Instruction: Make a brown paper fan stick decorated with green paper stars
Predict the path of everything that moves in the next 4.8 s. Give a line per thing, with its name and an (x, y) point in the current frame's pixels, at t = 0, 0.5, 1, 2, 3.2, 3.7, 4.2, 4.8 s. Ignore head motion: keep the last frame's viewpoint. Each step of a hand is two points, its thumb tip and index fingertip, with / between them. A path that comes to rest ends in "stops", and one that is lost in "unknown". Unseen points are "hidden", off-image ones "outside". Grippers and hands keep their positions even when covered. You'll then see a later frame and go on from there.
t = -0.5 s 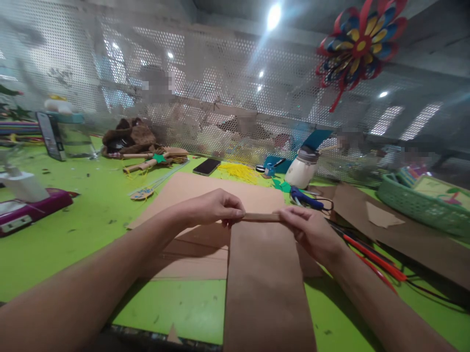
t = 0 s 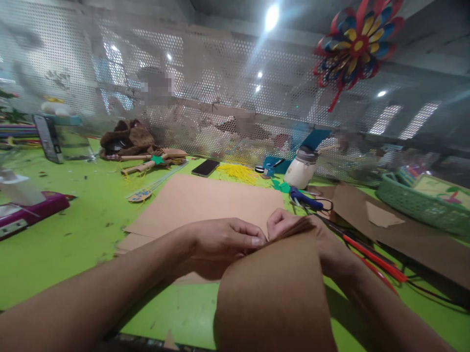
long brown paper strip with folded end: (273, 288) (253, 286) (254, 283) (251, 280) (255, 292) (248, 290) (245, 291) (243, 292)
left hand: (268, 248)/(266, 255) (257, 214)/(259, 226) (252, 220)/(250, 226) (252, 216)/(250, 216) (258, 233)/(252, 244) (256, 232)/(249, 241) (256, 232)/(244, 243) (254, 232)/(251, 237)
right hand: (279, 247)/(274, 247) (268, 233)/(256, 236) (274, 230)/(270, 225) (274, 227)/(270, 214) (263, 232)/(261, 229) (269, 233)/(261, 216) (270, 226)/(265, 220) (273, 221)/(266, 220)

